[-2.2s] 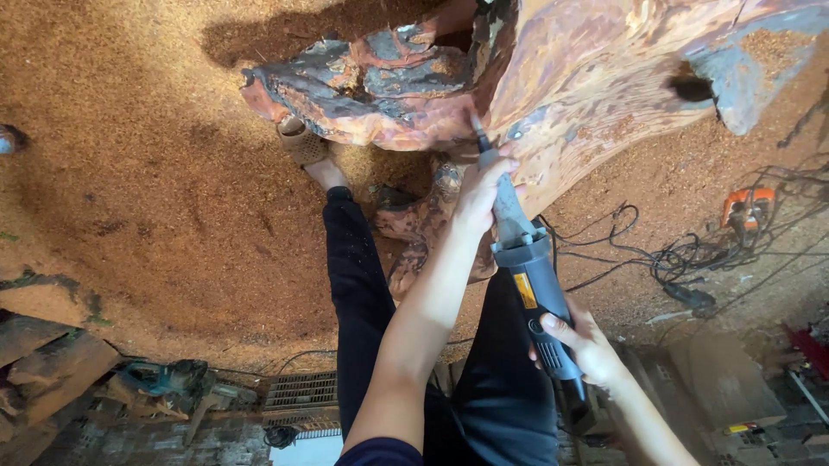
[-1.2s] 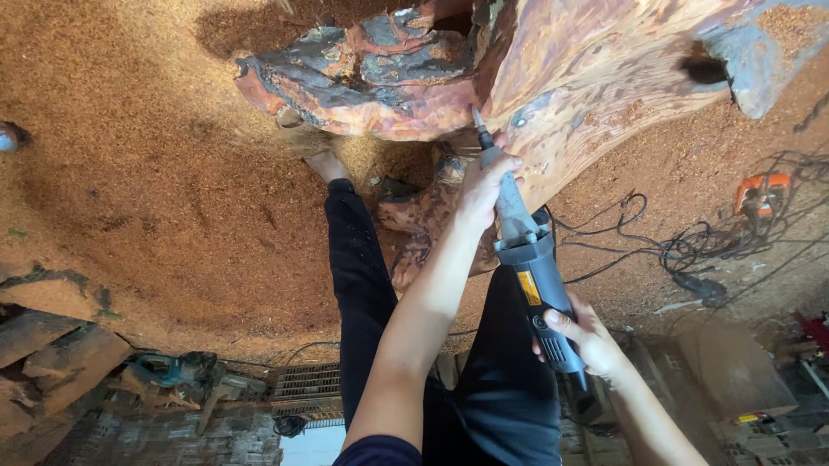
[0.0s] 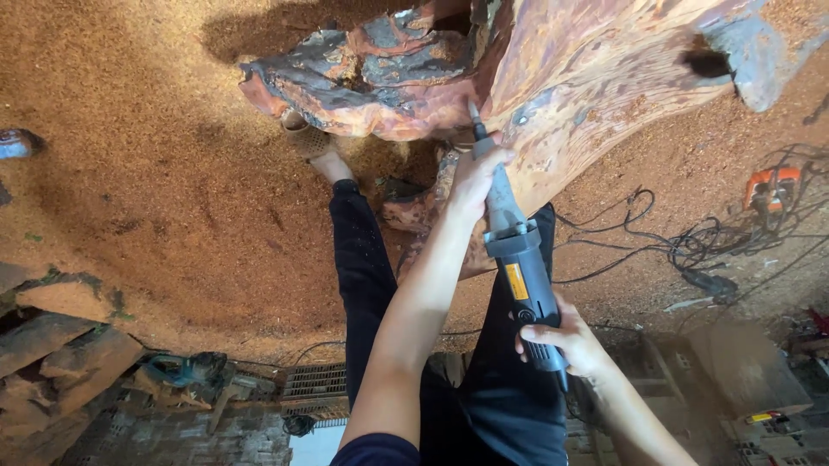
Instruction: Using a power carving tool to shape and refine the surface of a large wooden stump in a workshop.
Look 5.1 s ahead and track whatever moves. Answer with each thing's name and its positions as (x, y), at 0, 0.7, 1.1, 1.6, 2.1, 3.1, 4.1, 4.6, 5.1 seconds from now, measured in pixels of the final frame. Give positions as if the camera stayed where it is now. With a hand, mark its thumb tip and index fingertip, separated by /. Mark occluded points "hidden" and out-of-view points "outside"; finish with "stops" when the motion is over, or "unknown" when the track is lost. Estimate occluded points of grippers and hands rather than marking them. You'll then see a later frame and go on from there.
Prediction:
dark gray corded die grinder: (516, 249) (514, 247) (498, 248) (510, 243) (508, 243) (505, 236) (487, 227) stops
left hand: (517, 149)/(509, 141) (510, 147)/(502, 153) (490, 148)/(484, 148) (514, 143)/(507, 144) (505, 143)/(502, 141) (506, 134)/(500, 138) (476, 131)/(474, 137) (463, 133)/(461, 136) (470, 133)/(463, 142)
right hand: (523, 332)/(522, 300) (526, 328)/(519, 297) (522, 341)/(512, 290) (514, 332)/(514, 280) (519, 328)/(515, 281) (503, 329)/(506, 274) (500, 314)/(494, 267) (506, 315)/(497, 266) (496, 318)/(499, 264)

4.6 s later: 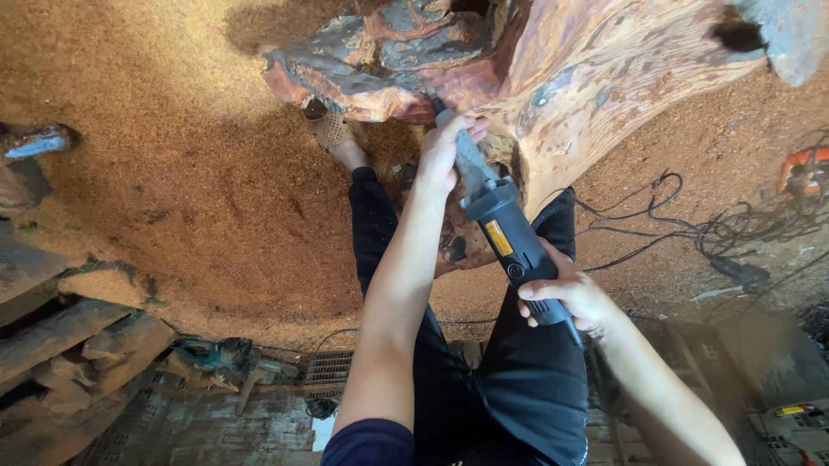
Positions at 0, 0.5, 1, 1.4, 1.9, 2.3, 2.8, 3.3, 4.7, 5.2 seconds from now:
dark gray corded die grinder: (496, 210) (496, 211) (493, 205) (493, 217) (487, 214) (483, 211) (484, 206) (480, 202) (482, 193) (483, 191)
left hand: (475, 119)/(474, 122) (482, 119)/(475, 128) (471, 118)/(465, 127) (481, 128)/(472, 133) (466, 129)/(459, 134) (462, 127)/(453, 132) (458, 123)/(450, 129) (451, 120)/(444, 126) (439, 110)/(432, 119) (440, 109)/(430, 119)
right hand: (518, 297)/(509, 249) (508, 300)/(511, 248) (514, 295)/(514, 238) (508, 310)/(523, 235) (505, 305)/(514, 228) (504, 295)/(510, 219) (508, 290)/(508, 213) (512, 285)/(510, 204) (530, 270)/(515, 196) (525, 266)/(510, 189)

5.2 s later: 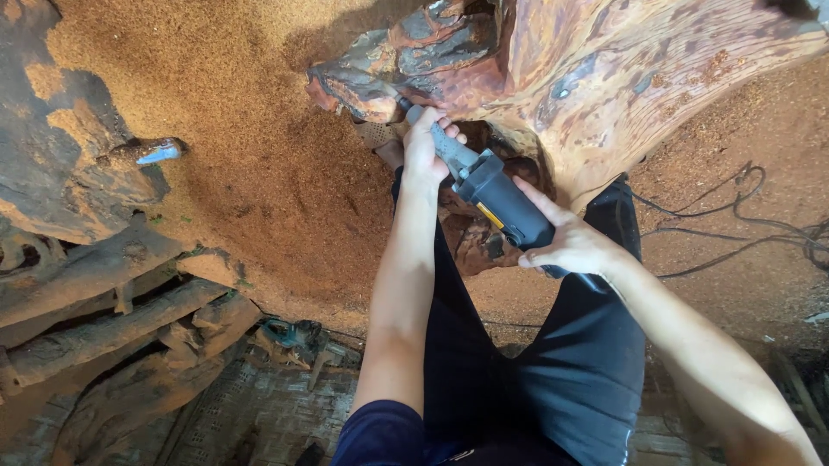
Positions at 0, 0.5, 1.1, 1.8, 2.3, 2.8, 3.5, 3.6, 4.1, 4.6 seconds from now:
dark gray corded die grinder: (487, 185) (483, 184) (480, 183) (479, 185) (476, 186) (474, 188) (461, 203) (464, 205) (474, 206) (474, 203)
left hand: (448, 108)/(439, 118) (441, 109)/(434, 118) (438, 112)/(429, 120) (431, 117)/(423, 124) (428, 119)/(419, 127) (425, 122)/(417, 130) (412, 140)/(414, 136) (424, 137)/(422, 134) (453, 127)/(444, 128) (445, 129)/(438, 136)
right hand: (523, 260)/(512, 183) (525, 256)/(508, 182) (524, 258)/(508, 183) (520, 265)/(503, 186) (515, 267)/(497, 186) (517, 267)/(498, 188) (512, 268)/(487, 197) (501, 281)/(488, 207) (491, 277)/(496, 202) (495, 273)/(493, 201)

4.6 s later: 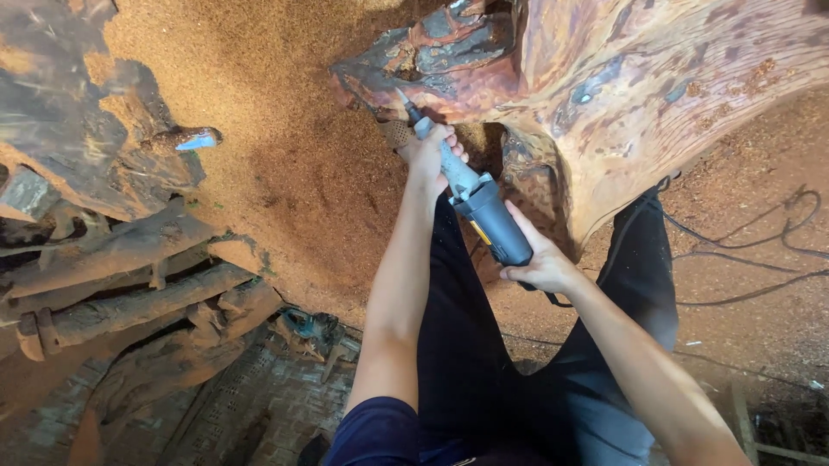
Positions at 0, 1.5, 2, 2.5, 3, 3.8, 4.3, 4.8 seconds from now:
dark gray corded die grinder: (481, 206) (492, 193) (508, 155) (494, 153) (489, 156) (463, 167) (454, 175) (453, 179)
left hand: (457, 128)/(448, 135) (476, 105)/(471, 110) (478, 87)/(472, 95) (457, 86)/(453, 94) (456, 87)/(452, 94) (435, 96)/(436, 105) (427, 101)/(425, 109) (425, 106)/(420, 115)
right hand: (495, 280)/(499, 204) (503, 280)/(522, 205) (508, 244)/(528, 154) (519, 244)/(511, 143) (504, 249)/(513, 151) (483, 263)/(482, 165) (476, 273)/(475, 178) (479, 277)/(473, 186)

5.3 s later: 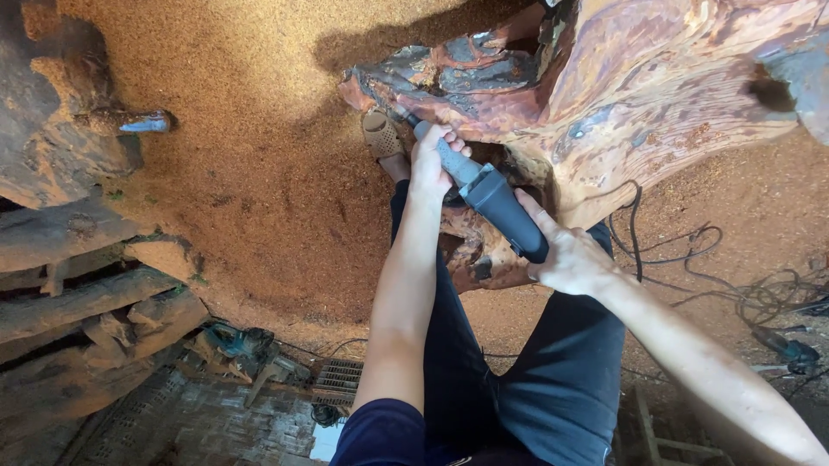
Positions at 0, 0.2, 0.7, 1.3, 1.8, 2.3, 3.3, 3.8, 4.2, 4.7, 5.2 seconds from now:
dark gray corded die grinder: (488, 193) (455, 221) (310, 207) (274, 190) (408, 233) (462, 195) (468, 168) (455, 164) (439, 173) (414, 178) (402, 188)
left hand: (450, 129)/(450, 132) (415, 158)/(418, 155) (254, 127)/(264, 110) (227, 71)/(234, 60) (434, 138)/(435, 129) (474, 125)/(470, 131) (467, 108)/(464, 109) (457, 108)/(448, 111) (447, 108)/(440, 113) (433, 115)/(427, 121) (426, 119)/(415, 124)
right hand: (527, 277)/(517, 197) (494, 290)/(487, 216) (475, 348)/(490, 301) (537, 414)/(564, 369) (391, 327)/(451, 260) (457, 281)/(491, 217) (473, 219)/(497, 162) (447, 226)/(479, 163) (422, 248)/(456, 177) (385, 269)/(420, 200) (373, 278)/(407, 207)

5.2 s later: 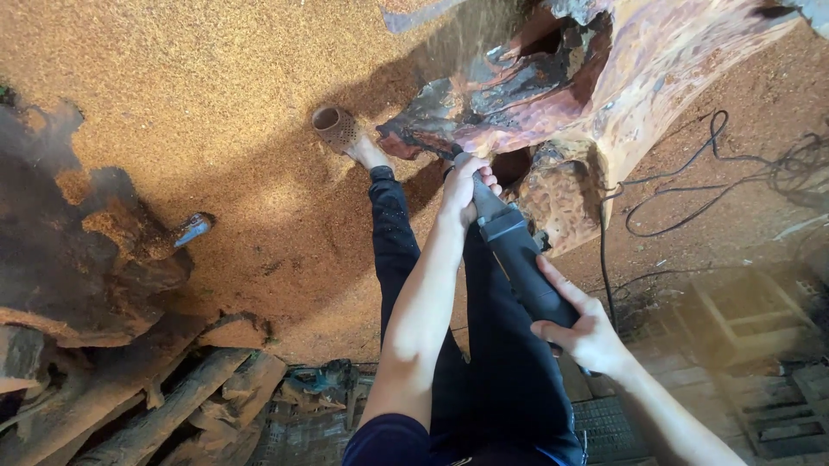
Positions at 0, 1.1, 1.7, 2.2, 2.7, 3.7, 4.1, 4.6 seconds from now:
dark gray corded die grinder: (506, 234) (495, 236) (487, 234) (486, 233) (494, 252) (462, 219) stops
left hand: (489, 159)/(480, 166) (479, 162)/(472, 165) (472, 159)/(466, 163) (465, 160)/(483, 162) (480, 172)/(474, 170) (470, 149)/(468, 150) (463, 148)/(455, 155) (459, 148)/(448, 153)
right hand: (534, 327)/(536, 258) (516, 326)/(516, 265) (512, 321)/(509, 261) (511, 318)/(506, 260) (522, 354)/(532, 264) (468, 293)/(493, 233) (469, 297)/(494, 231) (471, 301)/(491, 236)

